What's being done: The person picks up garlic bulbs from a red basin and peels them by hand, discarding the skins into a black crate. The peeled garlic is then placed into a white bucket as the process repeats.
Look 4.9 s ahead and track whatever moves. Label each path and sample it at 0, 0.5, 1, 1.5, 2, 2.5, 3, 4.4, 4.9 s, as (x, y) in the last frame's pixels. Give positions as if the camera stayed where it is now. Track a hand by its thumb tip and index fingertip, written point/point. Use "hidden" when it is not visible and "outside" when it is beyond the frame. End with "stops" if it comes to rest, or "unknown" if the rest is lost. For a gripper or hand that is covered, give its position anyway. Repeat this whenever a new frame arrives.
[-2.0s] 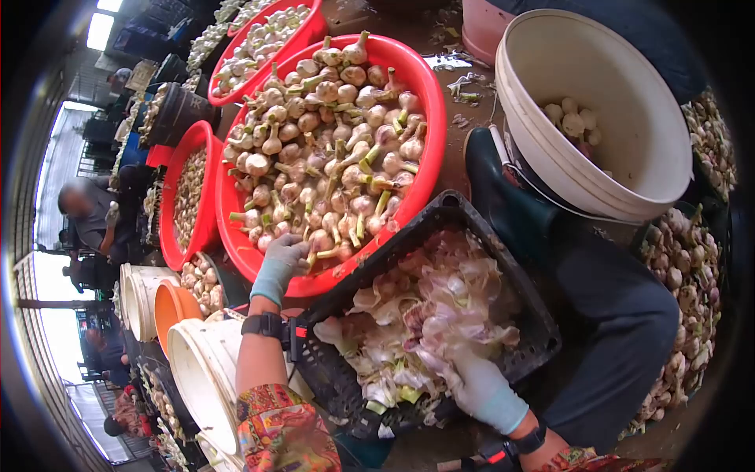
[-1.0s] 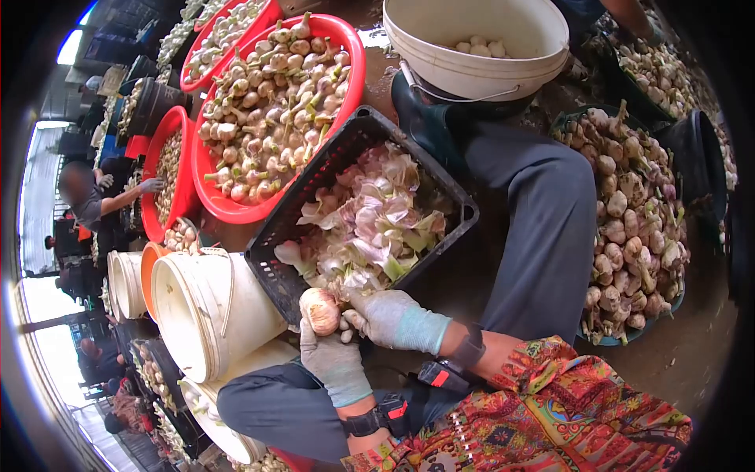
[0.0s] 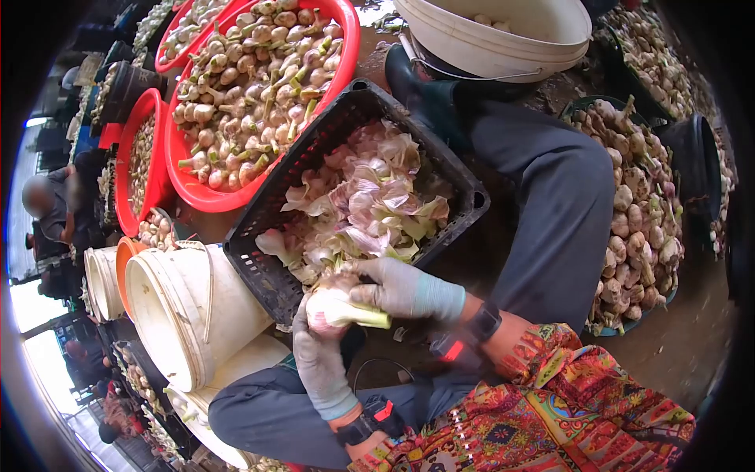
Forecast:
garlic bulb: (327, 312) (323, 312) (275, 336) (319, 296) (331, 289) (328, 287) (317, 291) hidden hidden
left hand: (305, 329)/(315, 300) (310, 328)/(316, 301) (250, 365)/(263, 333) (288, 323)/(305, 288) (338, 317)/(334, 294) (340, 311)/(331, 297) (317, 320)/(341, 314) (254, 185)/(254, 162) (223, 159)/(240, 161)
right hand: (349, 301)/(343, 289) (342, 284)/(343, 266) (360, 259)/(368, 219) (343, 293)/(344, 290) (379, 207)/(378, 201) (352, 252)/(352, 239) (338, 264)/(345, 247) (348, 230)/(357, 230) (359, 244)/(349, 209)

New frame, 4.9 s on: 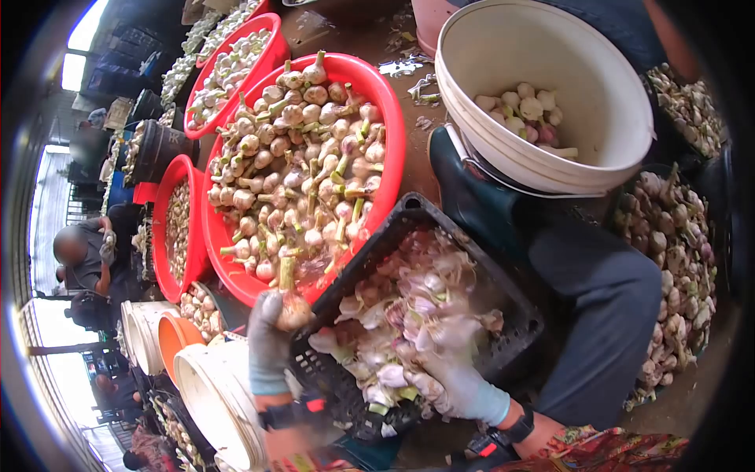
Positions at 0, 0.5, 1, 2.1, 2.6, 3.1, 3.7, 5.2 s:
garlic bulb: (290, 310) (383, 450) (390, 453) (373, 451) (382, 421) (386, 425) (380, 424) (391, 407)
left hand: (275, 295)/(292, 291) (344, 429)/(384, 426) (365, 425)/(391, 431) outside/(369, 424) (386, 429)/(369, 409) (391, 433)/(370, 410) (366, 434)/(369, 410) (401, 421)/(388, 403)
right hand: (420, 382)/(410, 348) (414, 446)/(389, 426) (415, 442)/(412, 422) (434, 347)/(440, 331) (415, 425)/(397, 397) (408, 424)/(412, 401) (403, 410)/(406, 398) (411, 408)/(418, 396)

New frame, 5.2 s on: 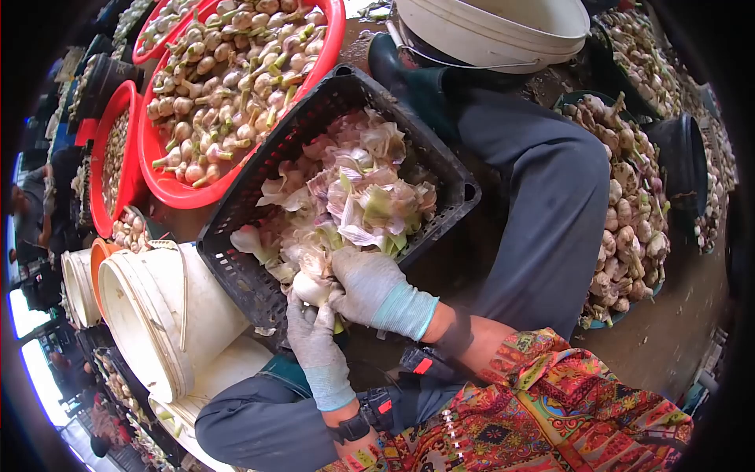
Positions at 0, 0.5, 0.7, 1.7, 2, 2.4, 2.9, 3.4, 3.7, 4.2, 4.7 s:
garlic bulb: (313, 287) (315, 287) (311, 277) (299, 292) (289, 286) (185, 389) hidden hidden hidden hidden hidden
garlic bulb: hidden hidden hidden hidden hidden hidden hidden hidden (214, 134) (304, 290) (309, 325)
left hand: (325, 303)/(310, 284) (321, 312)/(294, 294) (324, 305)/(297, 288) (289, 324)/(302, 303) (280, 320)/(300, 301) (200, 412)/(203, 398) (120, 204)/(129, 190) (232, 149)/(225, 145) (213, 141)/(213, 133) (299, 300)/(292, 275) (296, 334)/(296, 309)
right hand: (336, 288)/(343, 271) (320, 262)/(335, 242) (338, 260)/(347, 240) (316, 264)/(329, 253) (347, 238)/(354, 226) (344, 242)/(344, 233) (341, 258)/(348, 238) (335, 220)/(343, 220) (342, 233)/(341, 227) (339, 301)/(327, 268) (345, 314)/(348, 294)

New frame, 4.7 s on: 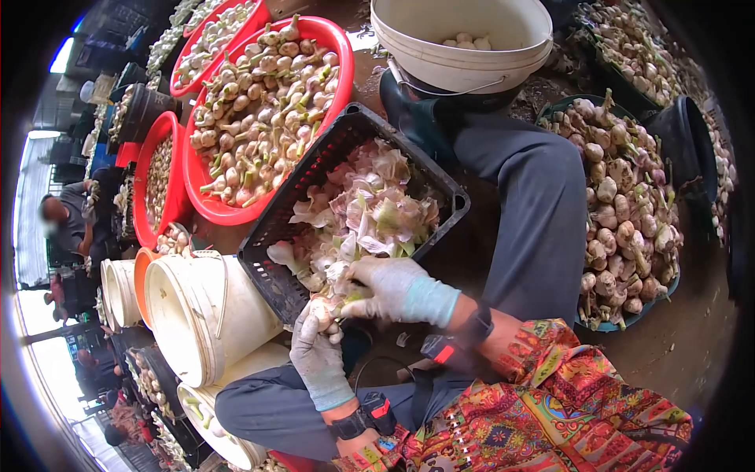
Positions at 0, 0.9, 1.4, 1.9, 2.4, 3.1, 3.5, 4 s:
garlic bulb: (322, 310) (341, 291) (324, 289) (342, 275) (323, 277) (317, 285) hidden hidden
left hand: (311, 316)/(314, 299) (322, 302)/(325, 283) (324, 306)/(324, 289) (329, 296)/(337, 283) (332, 294)/(334, 281) (314, 304)/(327, 299) (206, 388)/(209, 383) (236, 176)/(236, 172)
right hand: (350, 301)/(355, 287) (349, 271)/(350, 259) (372, 210)/(377, 207) (358, 233)/(366, 228) (344, 285)/(351, 270) (350, 252)/(353, 244) (354, 243)/(352, 236) (353, 246)/(357, 240)

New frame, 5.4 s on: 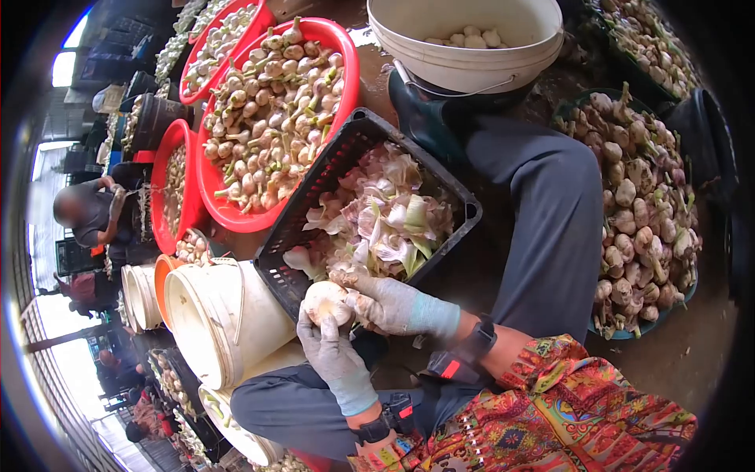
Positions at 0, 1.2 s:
garlic bulb: (327, 303) (320, 322)
left hand: (323, 317)/(312, 301) (314, 335)/(308, 315)
right hand: (350, 300)/(333, 278) (359, 285)/(358, 270)

